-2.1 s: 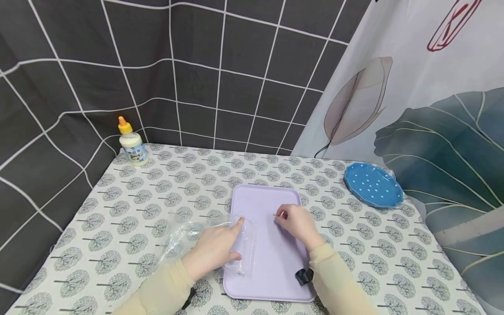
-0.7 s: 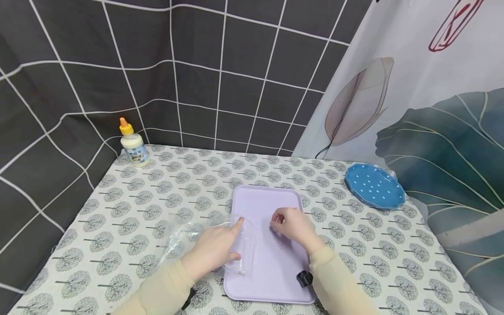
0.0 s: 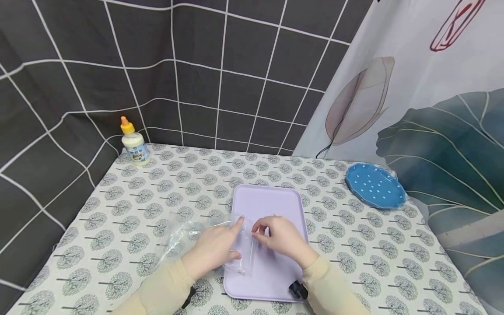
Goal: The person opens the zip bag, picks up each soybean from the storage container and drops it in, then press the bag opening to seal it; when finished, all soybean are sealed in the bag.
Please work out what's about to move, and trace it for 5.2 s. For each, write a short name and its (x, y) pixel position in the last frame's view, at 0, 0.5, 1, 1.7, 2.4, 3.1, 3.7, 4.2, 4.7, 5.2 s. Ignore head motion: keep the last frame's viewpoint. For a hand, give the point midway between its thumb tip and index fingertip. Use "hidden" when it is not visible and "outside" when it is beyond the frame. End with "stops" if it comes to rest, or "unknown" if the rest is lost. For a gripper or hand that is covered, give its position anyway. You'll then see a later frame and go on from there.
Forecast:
clear plastic zip bag: (204, 243) (204, 242) (203, 241) (203, 241) (203, 242) (204, 241) (202, 242) (204, 238) (219, 237) (218, 237)
small pale soybean: hidden hidden hidden (276, 214) (275, 216) (257, 231) (248, 243) hidden hidden hidden
left hand: (245, 238) (245, 237) (244, 237) (244, 237) (243, 237) (244, 237) (243, 232) (241, 219) (233, 203) (209, 201)
right hand: (256, 236) (263, 229) (274, 223) (279, 216) (278, 217) (260, 233) (250, 245) (249, 265) (259, 239) (269, 226)

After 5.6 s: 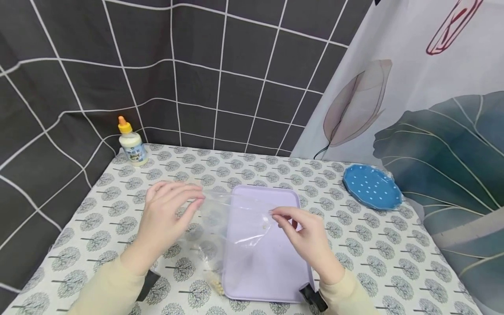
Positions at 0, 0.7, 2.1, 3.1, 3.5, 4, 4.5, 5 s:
clear plastic zip bag: (224, 233) (238, 227) (251, 251) (254, 262) (257, 266) (258, 272) (257, 275) (255, 278)
left hand: (204, 200) (205, 202) (263, 228) (262, 241) (262, 245) (265, 249) stops
right hand: (276, 217) (289, 202) (270, 229) (267, 241) (265, 245) (268, 249) stops

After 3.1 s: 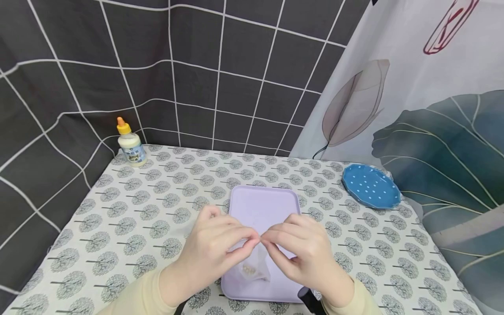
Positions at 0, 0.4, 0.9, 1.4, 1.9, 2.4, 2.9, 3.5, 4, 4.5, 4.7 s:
clear plastic zip bag: (253, 261) (255, 266) (256, 271) (255, 274) (253, 277) (252, 280) (254, 288) (257, 283) (254, 274) (252, 268) (249, 264)
left hand: (261, 240) (261, 244) (263, 248) (263, 249) (264, 250) (261, 252) (263, 263) (250, 271) (224, 254) (204, 242) (199, 241)
right hand: (265, 240) (264, 244) (266, 248) (267, 253) (268, 251) (264, 256) (271, 274) (282, 286) (298, 269) (304, 256) (305, 253)

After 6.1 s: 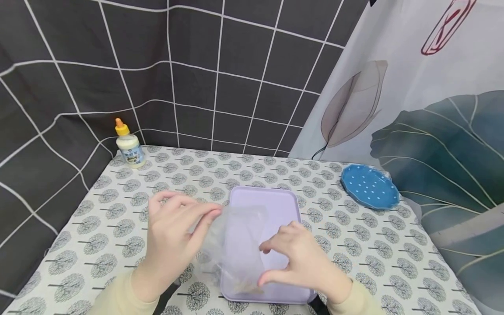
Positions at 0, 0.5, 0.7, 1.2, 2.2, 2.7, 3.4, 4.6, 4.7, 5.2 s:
clear plastic zip bag: (232, 248) (227, 244) (232, 241) (236, 240) (255, 254) (255, 240) (268, 227) (240, 231) (234, 231) (202, 251)
left hand: (223, 211) (212, 204) (222, 210) (205, 202) (236, 233) (234, 250) (221, 236) (215, 210) (209, 208) (152, 221)
right hand: (261, 265) (261, 262) (261, 253) (275, 231) (246, 227) (281, 211) (318, 195) (300, 201) (292, 206) (265, 226)

